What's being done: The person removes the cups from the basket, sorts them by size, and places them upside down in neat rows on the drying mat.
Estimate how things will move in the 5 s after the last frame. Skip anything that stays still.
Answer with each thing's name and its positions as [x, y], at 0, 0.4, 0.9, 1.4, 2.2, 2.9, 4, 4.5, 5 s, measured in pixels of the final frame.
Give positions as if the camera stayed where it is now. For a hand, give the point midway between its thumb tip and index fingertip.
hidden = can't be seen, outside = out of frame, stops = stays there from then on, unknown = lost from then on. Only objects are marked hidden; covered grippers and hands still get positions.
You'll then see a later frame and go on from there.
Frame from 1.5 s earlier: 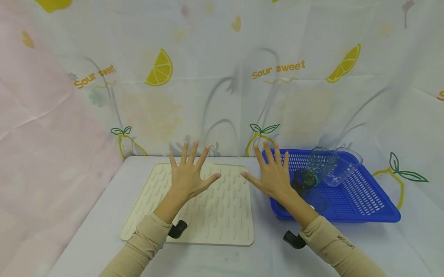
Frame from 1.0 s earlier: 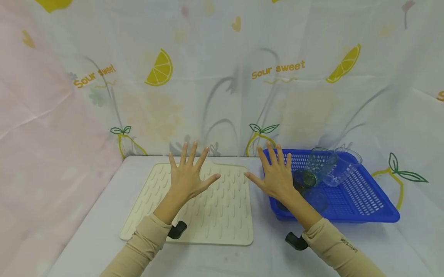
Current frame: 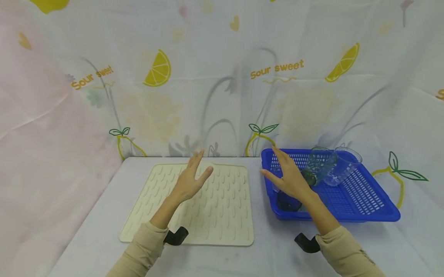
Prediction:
small smoky gray glass: [289, 201] [289, 201] [289, 201] [289, 201] [289, 200] [291, 192] [256, 188] [248, 189] [245, 186]
left hand: [203, 159] [201, 156] [212, 167] [218, 179] [223, 191] [227, 192] [249, 190] [245, 189] [243, 186]
right hand: [264, 160] [274, 165] [282, 175] [284, 186] [282, 199] [286, 187] [250, 186] [246, 187] [240, 197]

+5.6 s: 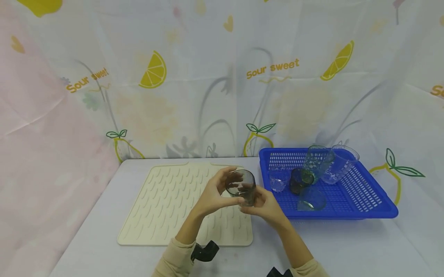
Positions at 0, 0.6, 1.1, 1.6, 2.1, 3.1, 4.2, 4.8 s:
small smoky gray glass: [241, 186] [245, 187] [245, 185] [239, 182] [237, 165] [235, 161] [232, 169] [232, 169]
left hand: [237, 184] [231, 185] [232, 192] [223, 198] [179, 217] [130, 235] unknown
right hand: [238, 198] [247, 189] [248, 179] [237, 176] [235, 159] [231, 156] [227, 165] [229, 162]

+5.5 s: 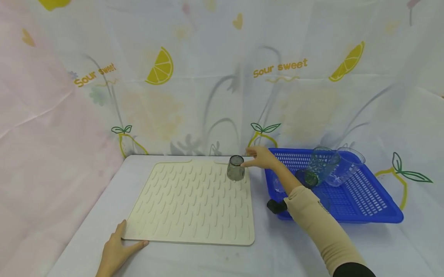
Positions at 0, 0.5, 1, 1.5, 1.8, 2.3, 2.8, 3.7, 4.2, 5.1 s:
small pale green glass: [316, 203] [316, 203] [316, 203] [316, 203] [316, 203] [316, 203] [316, 203] [313, 201] [313, 202] [309, 196]
right hand: [240, 157] [248, 163] [262, 173] [286, 176] [299, 177] [312, 185] [316, 192] [309, 200] [305, 199] [308, 192]

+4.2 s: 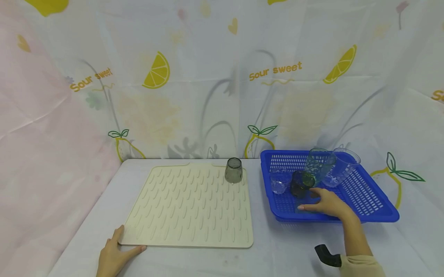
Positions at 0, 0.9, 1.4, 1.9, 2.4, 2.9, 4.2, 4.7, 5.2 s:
small pale green glass: [309, 202] [306, 196] [301, 182] [291, 182] [267, 187] [250, 189] [243, 189] [241, 189] [247, 192]
left hand: [127, 238] [130, 230] [167, 207] [198, 195] [226, 190] [238, 189] [237, 185] [233, 185] [231, 189]
right hand: [302, 199] [305, 193] [303, 180] [290, 180] [263, 185] [246, 188] [233, 196] [237, 200] [250, 195]

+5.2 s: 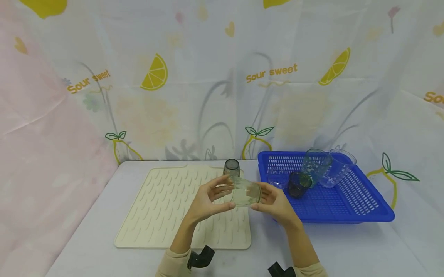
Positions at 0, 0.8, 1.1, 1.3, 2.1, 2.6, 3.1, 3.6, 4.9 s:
small pale green glass: [244, 192] [246, 197] [243, 200] [240, 198] [227, 185] [219, 176] [213, 170] [209, 166] [209, 173]
left hand: [228, 190] [234, 204] [236, 210] [234, 212] [182, 229] [131, 238] [124, 240] stops
right hand: [247, 196] [248, 194] [240, 194] [235, 193] [220, 180] [212, 172] [206, 167] [203, 163] [203, 166]

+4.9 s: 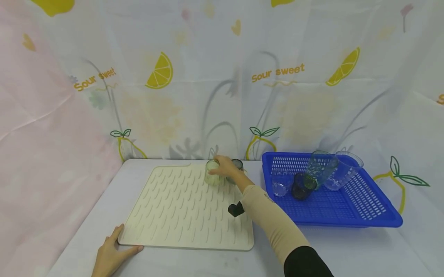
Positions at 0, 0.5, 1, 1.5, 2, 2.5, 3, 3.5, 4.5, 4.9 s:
small clear glass: [282, 184] [282, 184] [282, 184] [282, 184] [282, 184] [282, 184] [282, 184] [281, 183] [284, 194] [286, 200]
right hand: [206, 166] [207, 164] [209, 163] [220, 159] [249, 162] [271, 167] [276, 173] [276, 178] [280, 192] [283, 198]

